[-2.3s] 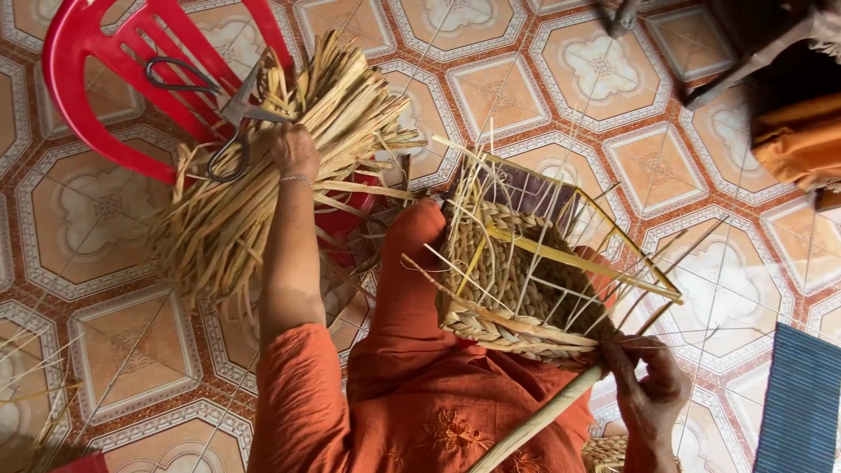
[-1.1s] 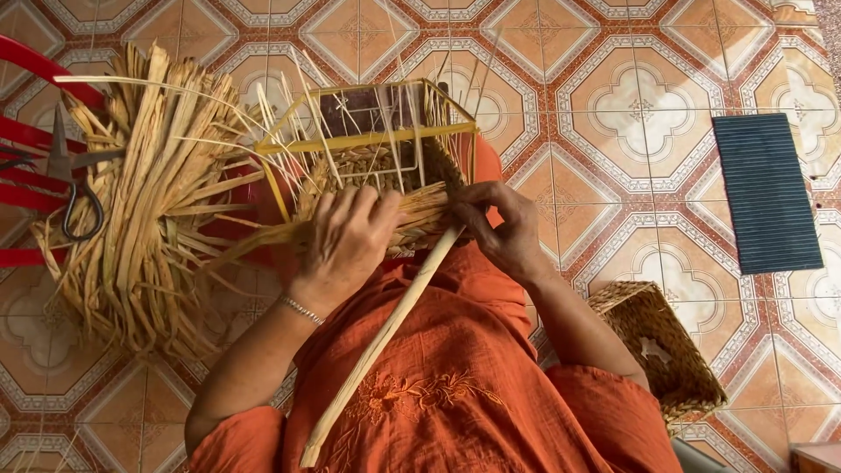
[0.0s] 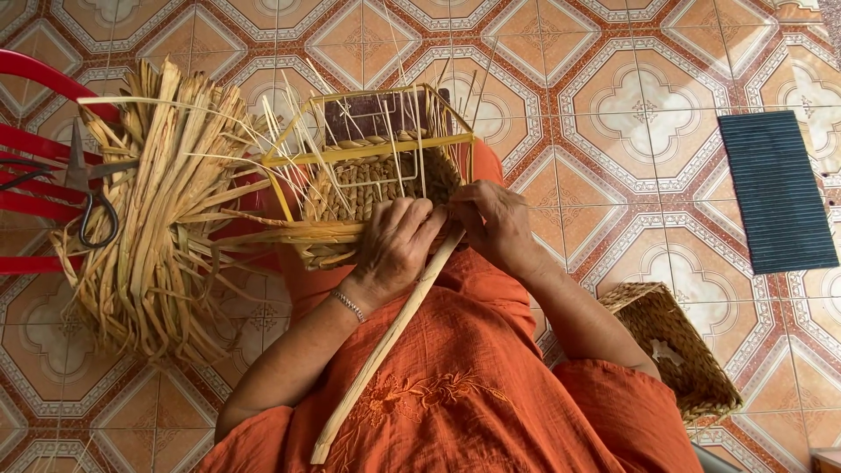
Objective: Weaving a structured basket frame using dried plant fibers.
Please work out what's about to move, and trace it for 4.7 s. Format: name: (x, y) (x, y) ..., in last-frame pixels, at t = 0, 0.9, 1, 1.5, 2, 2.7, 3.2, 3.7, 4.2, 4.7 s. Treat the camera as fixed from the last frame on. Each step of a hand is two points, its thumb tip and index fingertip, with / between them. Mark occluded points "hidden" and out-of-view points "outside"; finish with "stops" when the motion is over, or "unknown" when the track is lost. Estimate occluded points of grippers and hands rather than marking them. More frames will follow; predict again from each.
thick pale dried fiber strand: (389, 342) (337, 157) (365, 180) (316, 202) (326, 249) (326, 244) (326, 226) (309, 243) (292, 260) (395, 274)
long tan dried fiber strand: (309, 233) (283, 232) (290, 231) (280, 246) (388, 280) (401, 258) (289, 198) (303, 204) (318, 142) (306, 191)
left hand: (441, 232)/(439, 216) (411, 219)/(402, 201) (418, 212)/(413, 209) (429, 228)/(432, 225) (379, 232)/(373, 219) (399, 290)/(377, 262) (384, 237)/(386, 234) (389, 216)/(385, 212) (372, 207)/(375, 225) (386, 229)/(405, 232)
right hand: (454, 202)/(459, 202) (443, 215)/(441, 205) (449, 211)/(445, 199) (436, 203)/(435, 194) (430, 201)/(438, 207) (420, 193)/(418, 186) (427, 213)/(425, 204) (425, 227)/(424, 206) (431, 212)/(432, 202) (429, 207)/(426, 203)

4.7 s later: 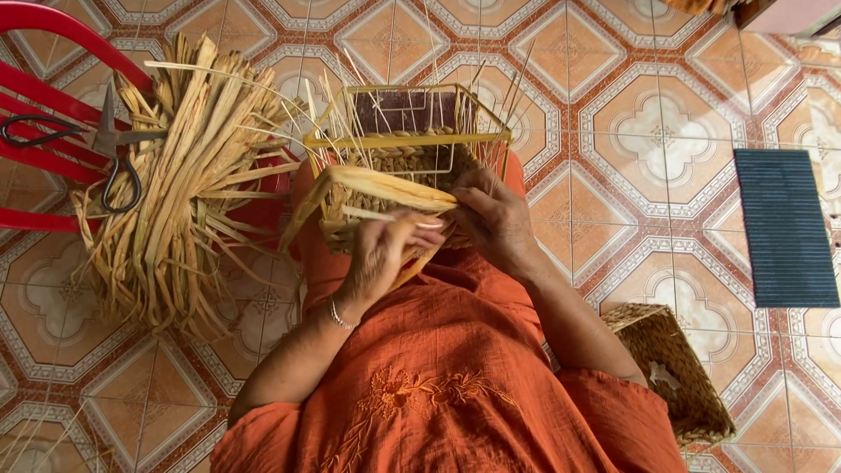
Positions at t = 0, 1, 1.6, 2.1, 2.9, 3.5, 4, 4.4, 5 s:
thick pale dried fiber strand: (414, 267) (425, 263) (408, 296) (391, 321) (411, 290) (412, 291) (411, 295) (428, 255) (378, 157)
long tan dried fiber strand: (335, 175) (335, 214) (329, 160) (330, 184) (386, 230) (315, 252) (388, 231) (339, 245) (324, 261)
left hand: (411, 220)/(428, 226) (409, 240)/(406, 233) (443, 224)/(436, 233) (453, 257)/(463, 243) (378, 234)/(372, 241) (417, 230)/(394, 196) (380, 247)/(366, 243) (410, 289)/(405, 252) (414, 223)/(424, 217)
right hand: (455, 204)/(452, 199) (439, 214)/(443, 206) (453, 207)/(454, 192) (442, 208)/(445, 200) (441, 193)/(450, 201) (440, 197)/(448, 201) (443, 196)/(449, 200) (432, 192)/(432, 189) (435, 202)/(443, 195)

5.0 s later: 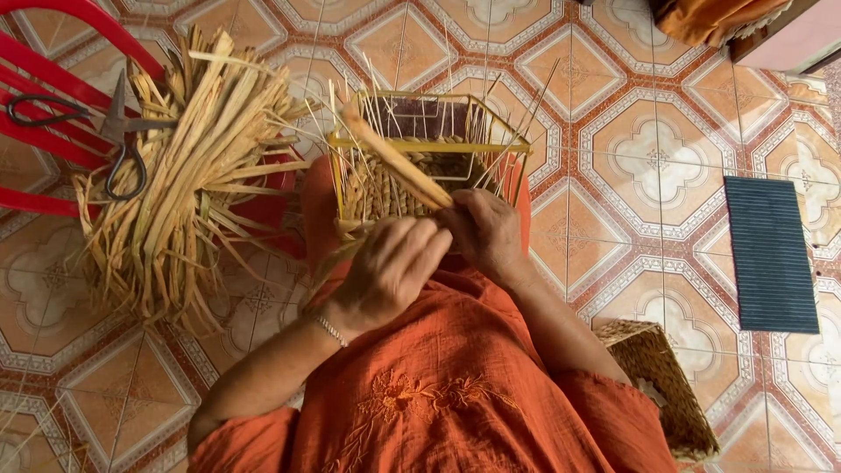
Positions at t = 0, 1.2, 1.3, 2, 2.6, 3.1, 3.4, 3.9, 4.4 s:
thick pale dried fiber strand: (394, 158) (473, 178) (473, 180) (421, 207) (383, 233) (391, 238) (368, 226) (356, 231) hidden
long tan dried fiber strand: (335, 256) hidden hidden hidden (416, 244) (395, 258) (367, 268) (382, 258) (319, 255)
left hand: (428, 224)/(439, 218) (422, 205)/(429, 201) (419, 204)/(428, 204) (414, 211)/(411, 209) (389, 236)/(387, 230) (348, 230)/(359, 263) (289, 208)/(313, 223) (360, 269)/(356, 253) (384, 246)/(394, 221)
right hand: (447, 205)/(455, 199) (452, 205)/(475, 168) (459, 198)/(474, 172) (454, 207)/(468, 190) (460, 201)/(465, 203) (434, 195)/(441, 197) (428, 197)/(442, 200) (432, 226)/(420, 203) (434, 215)/(430, 205)

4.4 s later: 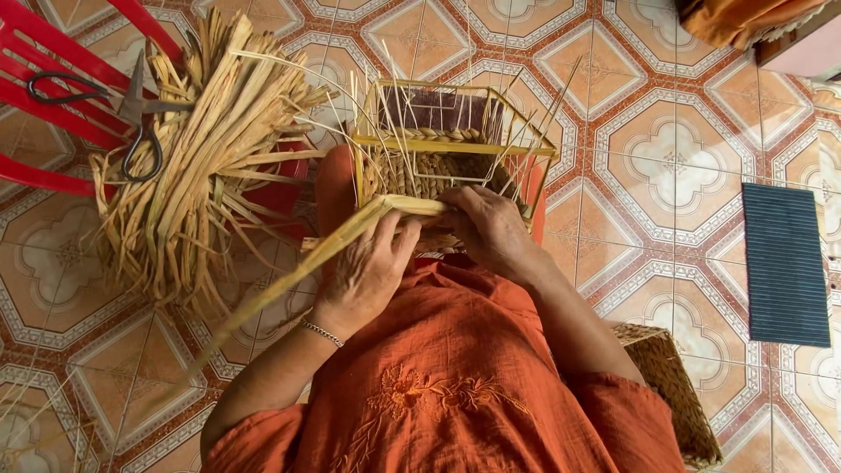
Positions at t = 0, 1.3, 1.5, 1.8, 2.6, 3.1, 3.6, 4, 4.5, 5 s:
partly woven basket with yellow wire frame: (447, 160) (445, 161) (450, 162) (451, 159) (451, 163) (452, 163) (451, 162) (458, 163) (463, 163) (468, 163)
thick pale dried fiber strand: hidden (412, 243) (412, 249) (411, 246) (438, 296) (427, 289) (412, 232) (392, 196) (384, 201) (392, 208)
long tan dried fiber strand: (328, 246) (357, 179) (356, 191) (350, 185) (387, 207) (370, 223) (324, 225) (341, 244) (364, 268) (387, 292)
left hand: (394, 239)/(405, 214) (416, 200)/(421, 178) (422, 192)/(417, 180) (409, 186)/(406, 181) (363, 204)/(358, 197) (364, 241)/(350, 213) (398, 240)/(404, 226) (408, 211)/(404, 199) (422, 234)/(421, 234) (393, 219)/(380, 187)
right hand: (446, 211)/(443, 200) (446, 211)/(449, 198) (445, 212)/(447, 200) (444, 211)/(444, 201) (428, 204)/(434, 205) (430, 190)/(439, 184) (433, 207)/(423, 189) (437, 207)/(442, 204) (430, 201)/(429, 194) (416, 226)/(416, 208)

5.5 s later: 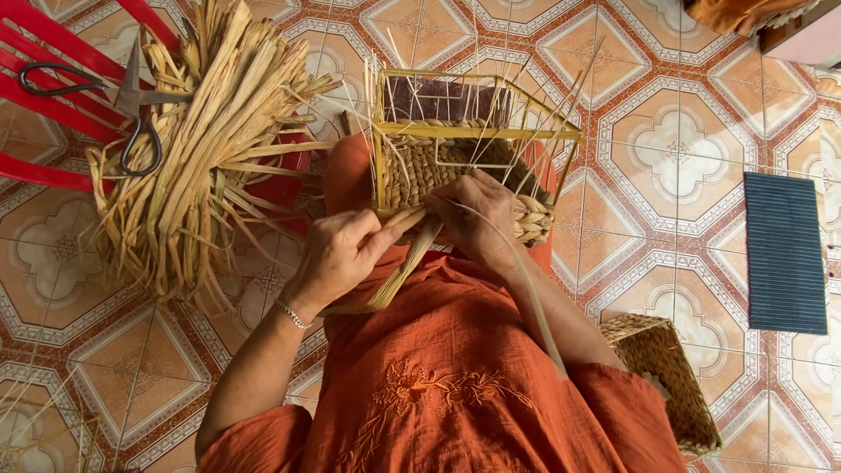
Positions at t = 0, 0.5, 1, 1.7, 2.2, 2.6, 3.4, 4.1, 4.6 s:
thick pale dried fiber strand: (405, 218) hidden hidden hidden (399, 273) (402, 274) hidden hidden hidden
long tan dried fiber strand: (392, 286) (402, 249) (374, 205) (325, 248) (253, 342) (377, 223) (298, 248) (353, 264) (359, 264)
left hand: (395, 228)/(369, 240) (418, 255)/(396, 219) (340, 192)/(343, 177) (400, 205)/(400, 206) (388, 221)/(380, 195) (367, 216)/(361, 229) (377, 223)/(385, 213) (380, 206)/(387, 181) (357, 222)/(363, 216)
right hand: (427, 197)/(439, 200) (419, 188)/(445, 169) (410, 222)/(414, 200) (422, 203)/(425, 202) (407, 228)/(406, 222) (408, 208)/(412, 210) (394, 225)/(388, 206) (398, 205)/(394, 202) (374, 210)/(385, 205)

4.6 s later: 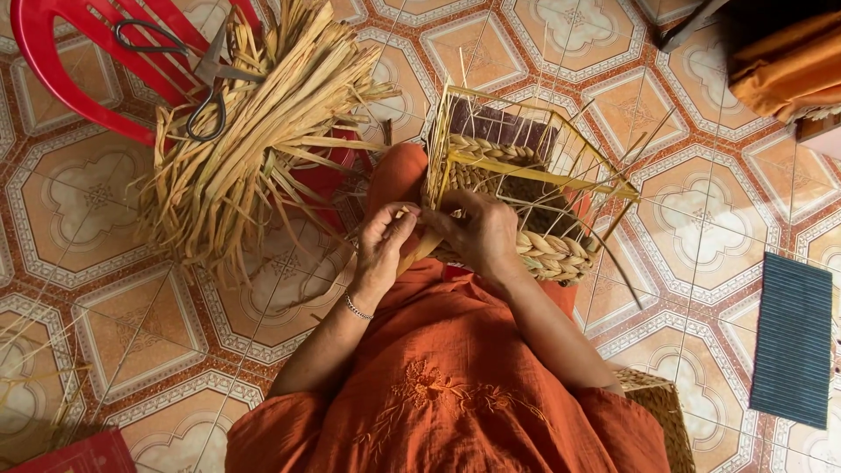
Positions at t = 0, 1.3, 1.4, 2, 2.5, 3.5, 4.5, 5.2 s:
partly woven basket with yellow wire frame: (523, 187) (520, 181) (521, 178) (530, 193) (532, 196) (526, 193) (470, 144) (486, 188)
long tan dried fiber strand: (407, 259) (389, 278) (385, 281) (399, 280) (391, 296) (421, 262) (407, 188) (406, 288)
long tapered dried fiber strand: hidden (305, 61) (308, 45) (364, 204) (295, 222) (315, 215) (437, 76) (451, 132)
left hand: (411, 219)/(417, 214) (282, 96)/(280, 86) (285, 93)/(281, 77) (404, 220)/(408, 191) (415, 206)/(413, 192) (409, 265)/(405, 263) (358, 173)/(335, 144) (400, 229)/(373, 205)
right hand: (432, 211)/(442, 208) (449, 211)/(448, 212) (448, 211)/(448, 207) (478, 210)/(475, 212) (464, 222)/(464, 213) (453, 231)/(447, 218) (602, 166)/(599, 151) (587, 246)/(620, 214)

